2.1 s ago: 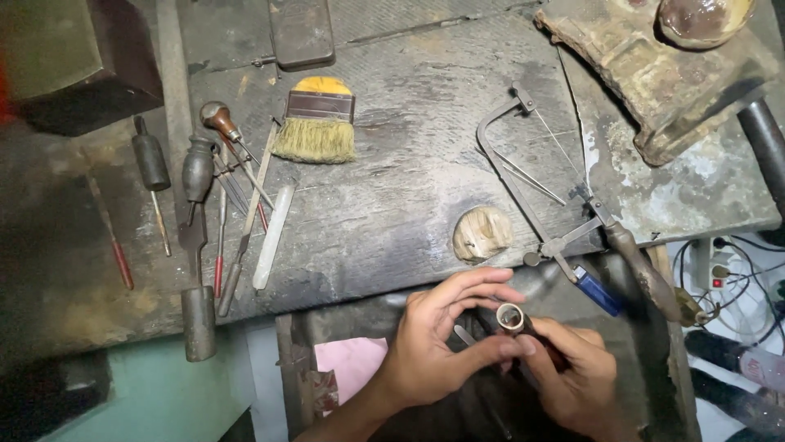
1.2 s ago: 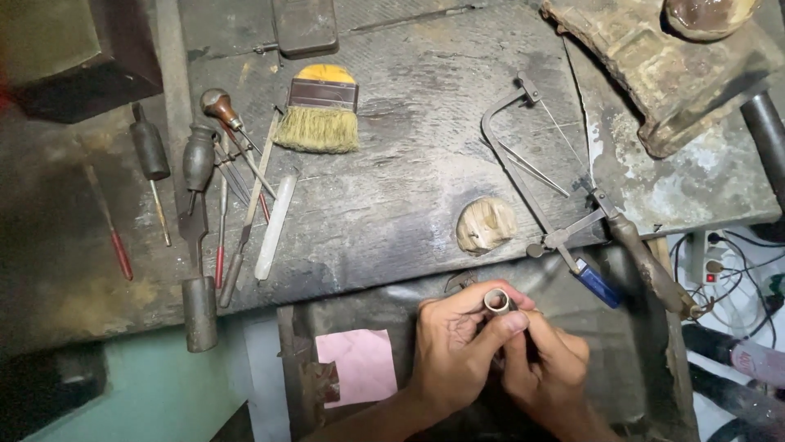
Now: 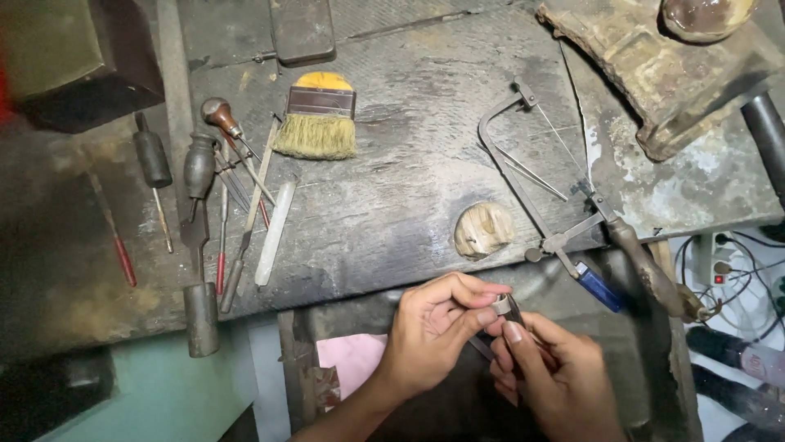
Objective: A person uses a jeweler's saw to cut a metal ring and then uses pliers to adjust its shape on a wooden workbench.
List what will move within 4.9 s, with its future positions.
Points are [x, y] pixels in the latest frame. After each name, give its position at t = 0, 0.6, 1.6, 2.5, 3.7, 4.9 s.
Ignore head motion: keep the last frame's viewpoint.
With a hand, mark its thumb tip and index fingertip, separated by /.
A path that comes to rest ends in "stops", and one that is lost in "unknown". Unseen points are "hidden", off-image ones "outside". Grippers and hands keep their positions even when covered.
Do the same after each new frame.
silver metal ring: [502, 304] [475, 298] [471, 290] [452, 282] [449, 288] [468, 278]
red-handled pliers: [527, 335] [527, 348] [512, 327] [492, 314] [481, 308] [503, 304]
left hand: [493, 314]/[487, 312] [487, 312]/[477, 288] [476, 308]/[494, 274] [478, 303]/[486, 282] [479, 304]/[470, 286] [491, 302]/[493, 257]
right hand: [507, 331]/[492, 341] [504, 345]/[477, 353] [493, 331]/[482, 324] [481, 319]/[469, 301] [494, 325]/[481, 320] [494, 312]/[477, 299]

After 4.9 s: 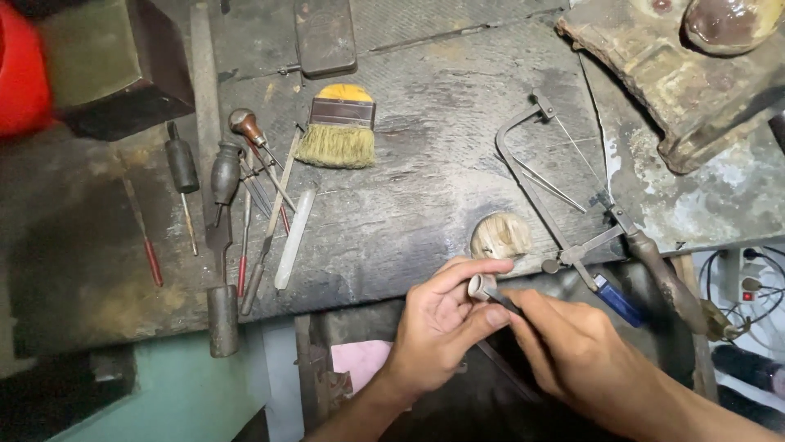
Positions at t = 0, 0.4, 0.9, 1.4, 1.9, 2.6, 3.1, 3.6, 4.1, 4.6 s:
silver metal ring: [482, 287] [477, 282] [474, 287] [491, 288] [487, 294] [488, 287] [494, 295] [491, 300] [500, 295] hidden
red-handled pliers: [518, 314] [510, 314] [505, 314] [527, 316] [527, 325] [530, 332] [546, 322] stops
left hand: [505, 312]/[507, 267] [505, 295]/[506, 280] [505, 298]/[500, 287] [500, 297]/[494, 275] [489, 295]/[495, 282] [496, 294]/[483, 269] [504, 307]/[486, 276] [490, 300]/[491, 283] [499, 311]/[503, 278] [515, 331]/[509, 326]
right hand: [508, 322]/[491, 308] [505, 316]/[496, 305] [504, 326]/[486, 309] [516, 327]/[505, 311] [507, 337]/[513, 346] [533, 351]/[524, 312] [537, 336]/[532, 307] [547, 329]/[543, 304] [536, 347]/[553, 300] [514, 419]/[498, 318]

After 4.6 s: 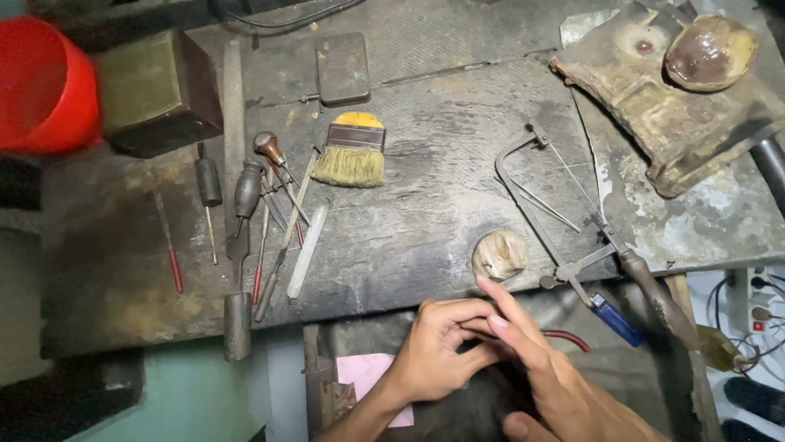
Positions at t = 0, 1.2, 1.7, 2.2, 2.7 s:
silver metal ring: hidden [499, 319] [706, 194] [685, 170] [682, 170]
left hand: [511, 343]/[505, 338] [498, 331]/[491, 297] [525, 346]/[519, 324] [521, 345]/[519, 329] [518, 363]/[518, 347]
right hand: [507, 422]/[492, 325] [517, 326]/[505, 307] [718, 197]/[739, 179] [696, 168]/[706, 165] [638, 247]/[650, 245]

